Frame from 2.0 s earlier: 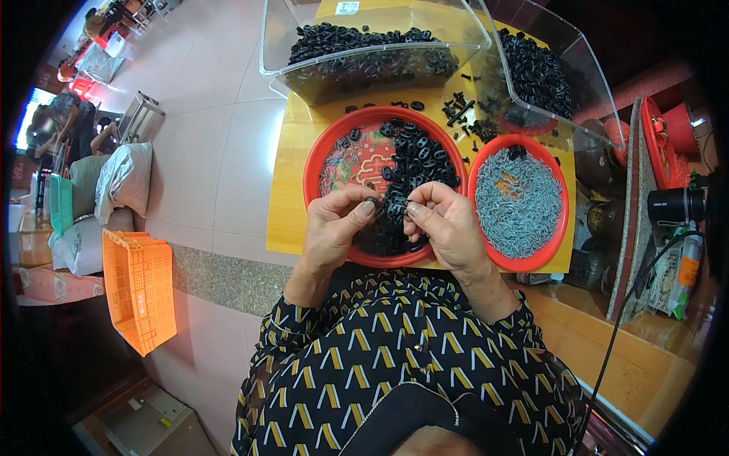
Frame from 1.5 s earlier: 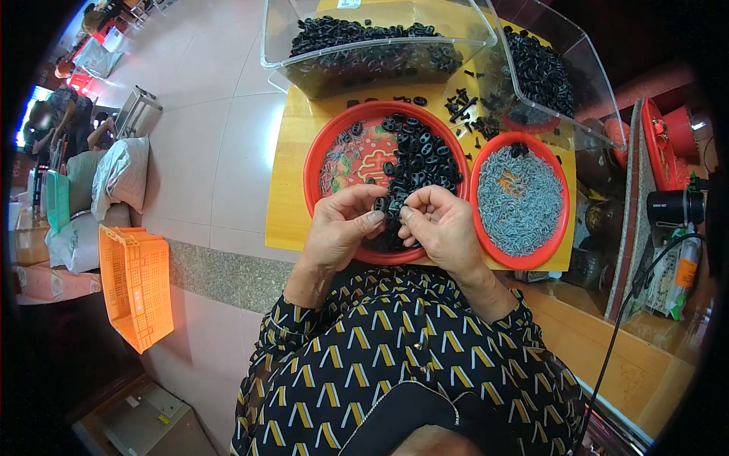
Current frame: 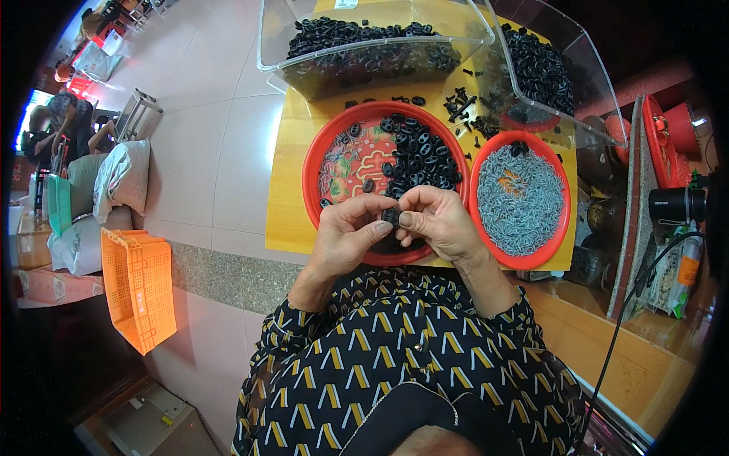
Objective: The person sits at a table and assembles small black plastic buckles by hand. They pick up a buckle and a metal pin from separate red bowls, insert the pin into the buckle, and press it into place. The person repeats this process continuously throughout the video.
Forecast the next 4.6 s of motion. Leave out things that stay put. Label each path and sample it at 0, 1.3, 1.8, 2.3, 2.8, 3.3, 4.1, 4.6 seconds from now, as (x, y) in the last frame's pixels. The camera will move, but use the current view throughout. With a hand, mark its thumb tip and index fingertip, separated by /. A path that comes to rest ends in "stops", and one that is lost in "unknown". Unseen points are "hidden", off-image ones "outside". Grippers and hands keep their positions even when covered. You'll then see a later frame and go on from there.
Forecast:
left hand: (388, 226)/(395, 204) (388, 217)/(391, 192) (338, 202)/(333, 182) (338, 201)/(335, 185) (338, 200)/(335, 185) (349, 176)/(352, 166) (357, 180)/(356, 173) (351, 183)/(352, 178)
right hand: (403, 214)/(399, 209) (409, 204)/(401, 206) (480, 105)/(467, 104) (393, 190)/(386, 187) (376, 205)/(369, 199) (375, 211)/(372, 201) (381, 179)/(378, 175) (375, 176)/(376, 174)

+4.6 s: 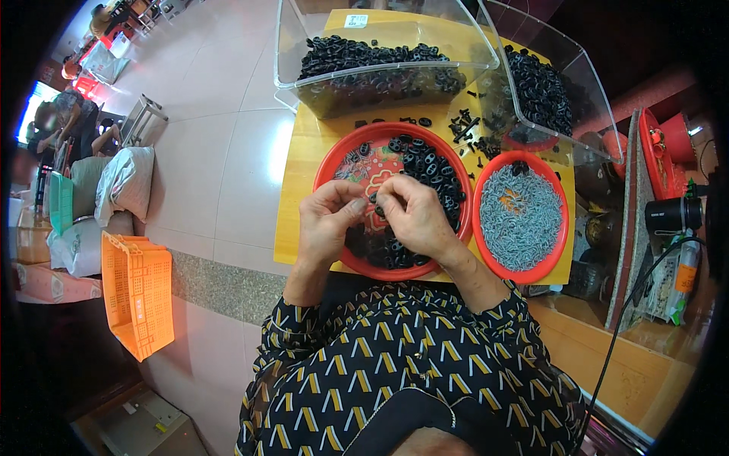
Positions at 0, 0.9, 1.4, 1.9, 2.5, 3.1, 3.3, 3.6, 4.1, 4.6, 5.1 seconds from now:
small black buckle insert: (377, 202) (396, 205) (391, 220) (391, 221) (391, 219) (401, 216) (419, 211) (420, 213) (411, 217) (401, 216) (400, 216)
thin metal pin: (367, 201) (379, 206) (382, 213) (386, 216) (389, 216) (397, 212) (415, 208) (416, 210) (405, 213) hidden hidden
left hand: (361, 201)/(362, 195) (370, 209)/(373, 207) (373, 210)/(379, 210) (377, 213)/(384, 212) (380, 214)/(385, 215) (379, 210)/(381, 201) (358, 198)/(357, 186) (371, 197)/(369, 192) (381, 210)/(382, 196) (380, 218)/(381, 195) (384, 221)/(382, 207)
right hand: (384, 194)/(385, 192) (400, 201)/(398, 206) (399, 216)/(395, 213) (396, 224)/(394, 220) (393, 223)/(394, 220) (406, 214)/(407, 212) (421, 212)/(421, 207) (421, 214)/(420, 212) (416, 216)/(413, 214) (409, 216)/(404, 212) (407, 214)/(401, 209)

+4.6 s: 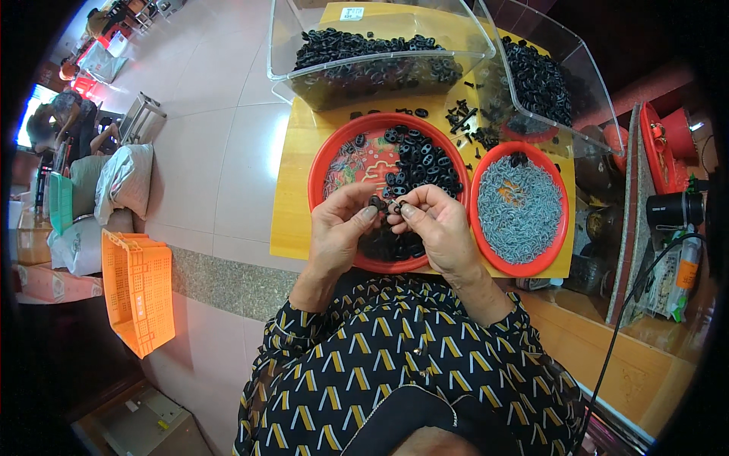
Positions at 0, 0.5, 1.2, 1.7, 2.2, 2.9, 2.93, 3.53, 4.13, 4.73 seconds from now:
small black buckle insert: (396, 207) (395, 207) (396, 210) (400, 222) (400, 224) (397, 227) (397, 227) (393, 227) (390, 221) (388, 215)
black oval buckle: (377, 204) (379, 208) (383, 218) (379, 221) (382, 224) (388, 229) (388, 229) (388, 228) (389, 221) (383, 215)
left hand: (376, 209)/(376, 186) (379, 213)/(377, 199) (379, 225)/(382, 207) (373, 231)/(378, 207) (380, 235)/(383, 210) (387, 238)/(388, 215) (388, 238)/(390, 215) (385, 235)/(386, 214) (390, 227)/(392, 209) (381, 226)/(381, 200)
right hand: (405, 207)/(400, 203) (403, 205)/(397, 200) (405, 208)/(402, 205) (402, 224)/(402, 222) (402, 227)/(401, 224) (402, 229)/(402, 224) (401, 229)/(401, 224) (399, 226)/(396, 221) (395, 218)/(397, 218) (401, 213)/(394, 217)

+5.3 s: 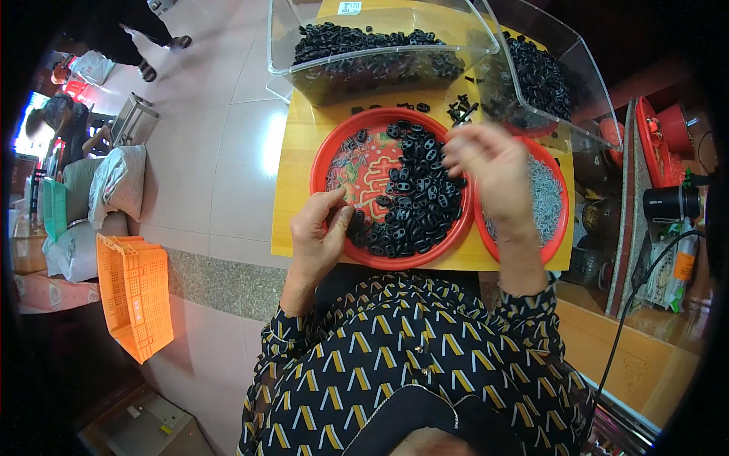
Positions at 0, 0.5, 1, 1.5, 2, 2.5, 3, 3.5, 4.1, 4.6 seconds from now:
small black buckle insert: hidden hidden hidden (396, 177) (390, 203) (392, 204) (393, 204) (393, 200) (414, 197) (430, 195)
thin metal pin: hidden hidden hidden (370, 177) (379, 198) (385, 200) (389, 201) (391, 197) (410, 195) (425, 193)
left hand: (349, 209)/(344, 192) (345, 193)/(345, 179) (380, 169)/(372, 162) (363, 183)/(365, 176) (367, 199)/(369, 190) (376, 202)/(371, 186) (382, 209)/(376, 194) (386, 201)/(385, 186) (367, 193)/(366, 183) (376, 204)/(379, 193)
right hand: (458, 142)/(449, 139) (398, 189)/(392, 186) (395, 189)/(392, 180) (400, 183)/(401, 181) (398, 202)/(391, 194) (395, 209)/(393, 200) (398, 211)/(398, 205) (395, 202)/(395, 198) (432, 186)/(430, 183) (434, 195)/(430, 188)

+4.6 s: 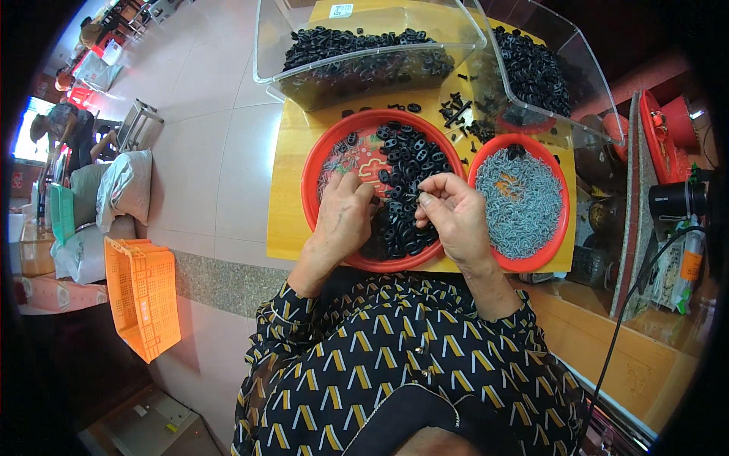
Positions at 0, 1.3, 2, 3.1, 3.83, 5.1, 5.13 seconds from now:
small black buckle insert: (419, 196) (390, 205) (388, 212) (388, 217) (380, 202) (383, 206) (383, 208)
thin metal pin: (413, 195) (386, 203) hidden hidden hidden hidden hidden
black oval buckle: (375, 202) (371, 210) (379, 214) (383, 217) (375, 203) (380, 207) (380, 209)
left hand: (368, 206)/(370, 195) (371, 217)/(372, 196) (378, 223)/(381, 199) (378, 225)/(387, 203) (372, 213)/(374, 187) (377, 218)/(376, 190) (378, 220)/(377, 190)
right hand: (423, 196)/(419, 190) (394, 208)/(395, 202) (389, 213)/(392, 208) (393, 215)/(391, 210) (401, 193)/(389, 195) (393, 200)/(386, 206) (391, 202)/(385, 208)

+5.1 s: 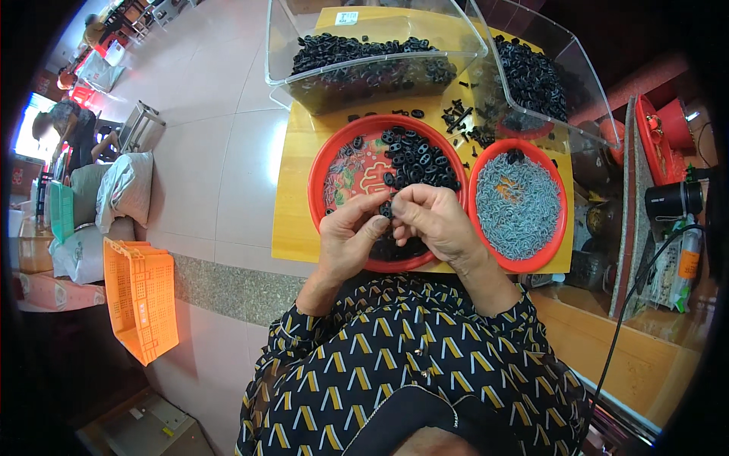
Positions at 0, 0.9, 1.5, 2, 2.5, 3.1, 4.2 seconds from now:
left hand: (383, 220)/(384, 192) (350, 222)/(352, 211) (338, 223)/(344, 218) (355, 209)/(352, 201) (355, 211)/(352, 203) (351, 224)/(348, 215) (335, 211)/(334, 198)
right hand: (398, 202)/(392, 208) (399, 196)/(401, 189) (392, 204)/(394, 202) (421, 204)/(418, 192) (416, 200)/(407, 195) (393, 184)/(385, 176) (349, 182)/(347, 174)

